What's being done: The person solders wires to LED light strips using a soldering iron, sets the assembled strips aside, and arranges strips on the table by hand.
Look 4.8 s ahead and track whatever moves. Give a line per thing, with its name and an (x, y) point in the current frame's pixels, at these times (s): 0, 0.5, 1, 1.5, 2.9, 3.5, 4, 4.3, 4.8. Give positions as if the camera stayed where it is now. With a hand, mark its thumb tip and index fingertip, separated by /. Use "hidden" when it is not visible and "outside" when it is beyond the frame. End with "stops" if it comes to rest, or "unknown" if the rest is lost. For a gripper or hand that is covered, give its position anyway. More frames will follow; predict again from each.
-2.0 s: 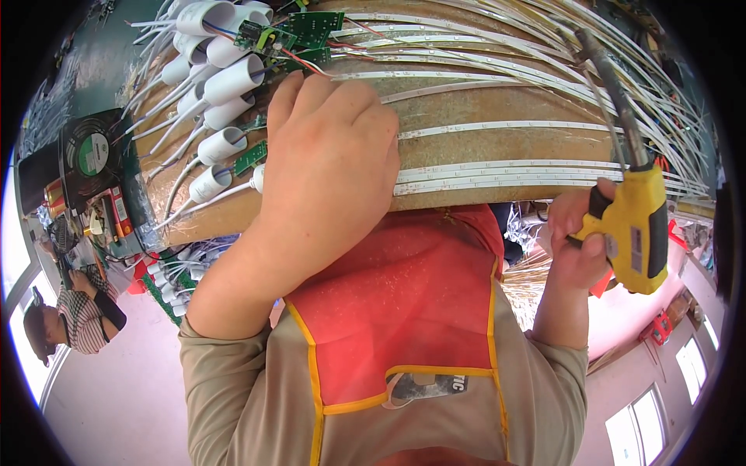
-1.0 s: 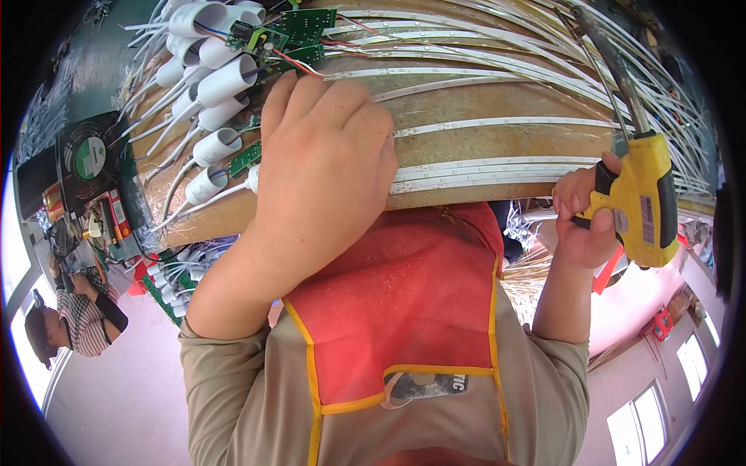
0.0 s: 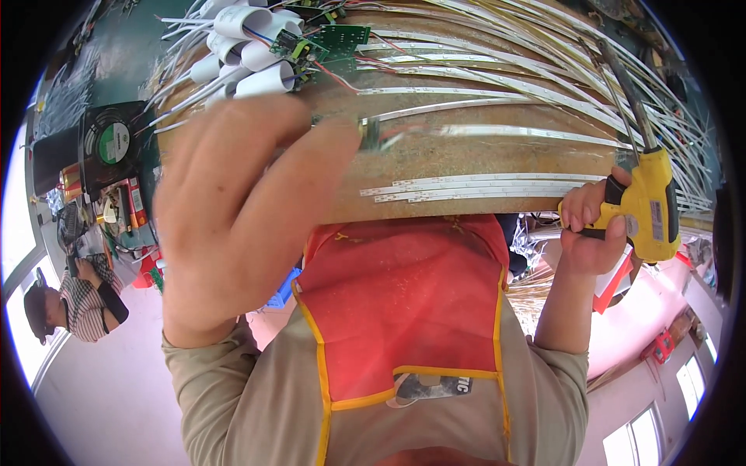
yellow soldering gun: (648, 196) (655, 207) (653, 203) (659, 207) (661, 213) (596, 267) (535, 277) (538, 276) (532, 272)
white lamp socket with circuit board and LED strip: (367, 134) (277, 51) (302, 96) (301, 119) stops
white LED strip: (507, 176) (507, 176) (507, 176) (507, 176) (518, 164) (532, 168) stops
left hand: (314, 151)/(327, 124) (286, 109)/(293, 80) (312, 170)/(323, 131) (299, 176)/(313, 137) (376, 198)/(396, 177) (378, 192)/(400, 168) (386, 191)/(403, 171) (390, 190)/(402, 175) (390, 183)/(407, 171)
right hand: (623, 225)/(612, 159) (634, 237)/(622, 167) (633, 233)/(618, 164) (639, 237)/(625, 168) (639, 241)/(625, 172) (554, 310)/(551, 247) (500, 311)/(512, 310) stops

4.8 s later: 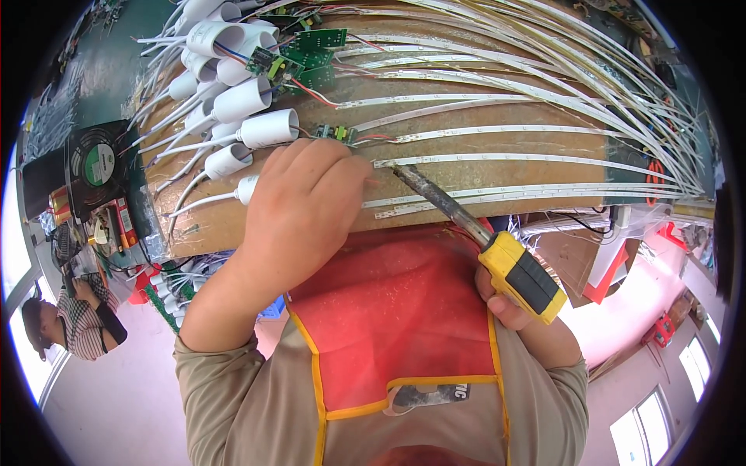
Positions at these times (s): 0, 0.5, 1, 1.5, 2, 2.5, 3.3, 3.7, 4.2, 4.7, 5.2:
yellow soldering gun: (508, 261) (505, 263) (501, 260) (507, 261) (505, 259) (503, 261) (494, 254) (495, 255) (500, 258) stops
left hand: (351, 182)/(365, 169) (343, 180)/(353, 167) (346, 182)/(359, 164) (347, 184)/(357, 165) (341, 183)/(353, 161) (340, 183)/(350, 159) (340, 181)/(349, 160) (338, 181)/(348, 160) (332, 176)/(344, 160) stops
right hand: (477, 299)/(489, 298) (472, 299)/(483, 296) (471, 296)/(482, 294) (472, 297)/(487, 295) (469, 297)/(485, 295) (468, 296)/(483, 295) (461, 290)/(474, 289) (463, 293)/(475, 291) (461, 296)/(477, 294) stops

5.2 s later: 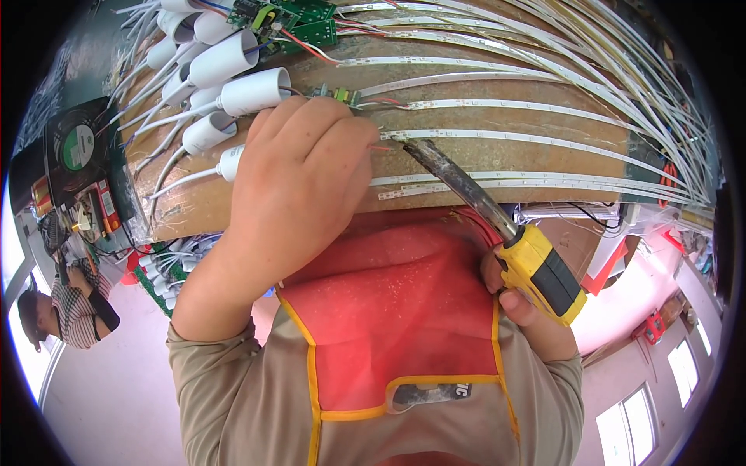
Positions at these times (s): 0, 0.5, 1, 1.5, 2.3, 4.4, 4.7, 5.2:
left hand: (353, 146)/(367, 134) (353, 147)/(367, 134) (351, 155)/(367, 133) (352, 153)/(360, 140) (347, 148)/(352, 137) (334, 166)/(357, 116) (348, 152)/(363, 140) (343, 142)/(351, 132)
right hand: (490, 294)/(497, 285) (492, 293)/(500, 288) (493, 290)/(497, 283) (491, 290)/(494, 281) (484, 292)/(490, 282) (487, 288)/(487, 262) (486, 285)/(487, 269) (484, 285)/(489, 272)

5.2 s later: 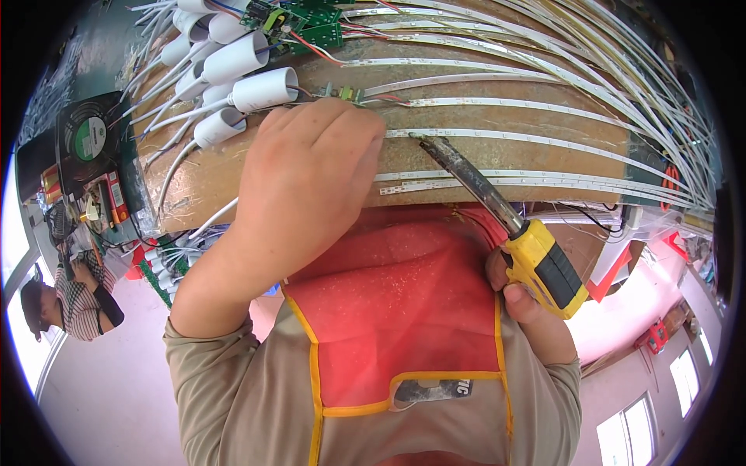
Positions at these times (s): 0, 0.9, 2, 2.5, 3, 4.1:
yellow soldering gun: (534, 252) (531, 254) (532, 255) (578, 263) (627, 303) (680, 235)
white lamp socket with cord and circuit board: hidden (245, 186) (243, 185) hidden hidden (313, 138)
bundle of LED strips with sockets: (515, 36) (515, 36) (515, 36) (515, 36) (515, 36) (514, 18)
left hand: (365, 141)/(374, 131) (370, 143)/(371, 134) (367, 141)/(369, 133) (365, 136)/(367, 131) (365, 123)/(359, 115) (519, 10)/outside
right hand: (496, 287)/(500, 275) (493, 288)/(497, 284) (493, 292)/(496, 281) (533, 303)/(536, 239) (590, 328)/(597, 256) (657, 237)/(655, 191)

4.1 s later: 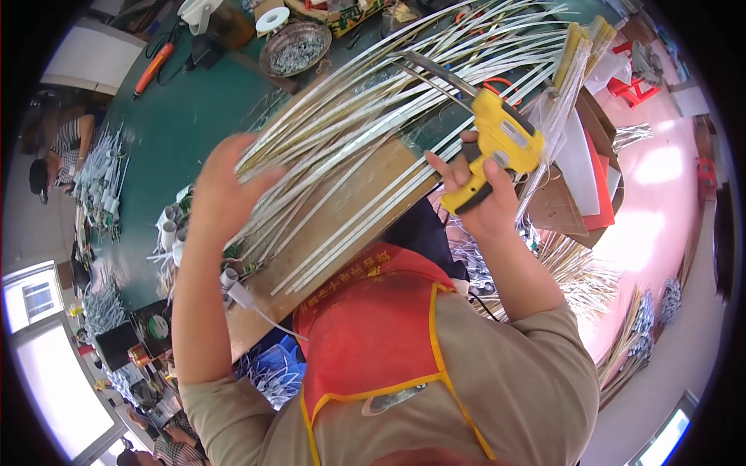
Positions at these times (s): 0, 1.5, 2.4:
yellow soldering gun: (499, 130) (486, 126) (372, 63)
white lamp socket with cord and circuit board: (241, 295) (227, 280) (177, 330)
white LED strip: (356, 216) (374, 202) hidden
bundle of LED strips with sockets: (321, 130) (252, 33) (117, 79)
left hand: (273, 172)/(249, 141) (273, 30)/(276, 18) (99, 78)/(106, 51)
right hand: (488, 159)/(464, 131) (482, 142)/(464, 147) (398, 77)/(408, 77)

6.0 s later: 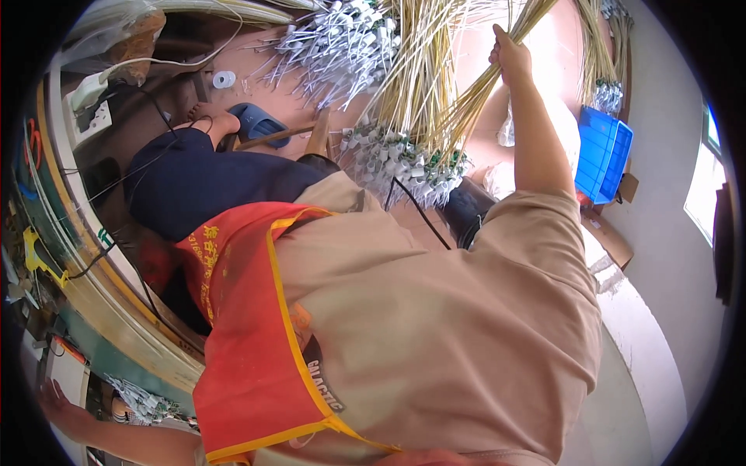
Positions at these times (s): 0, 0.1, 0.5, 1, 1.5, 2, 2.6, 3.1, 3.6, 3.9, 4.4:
bundle of LED strips with sockets: (490, 77) (491, 67) (502, 56) (177, 64) stops
right hand: (492, 25)/(497, 40) (493, 25)/(496, 40) (500, 30)/(502, 44) (474, 23)/(508, 29) (403, 30)/(412, 21) (79, 158)/(71, 133) (47, 214)/(52, 196) (49, 131)/(51, 110) (38, 151)/(38, 140) (35, 138)/(37, 129) (70, 206)/(72, 195)

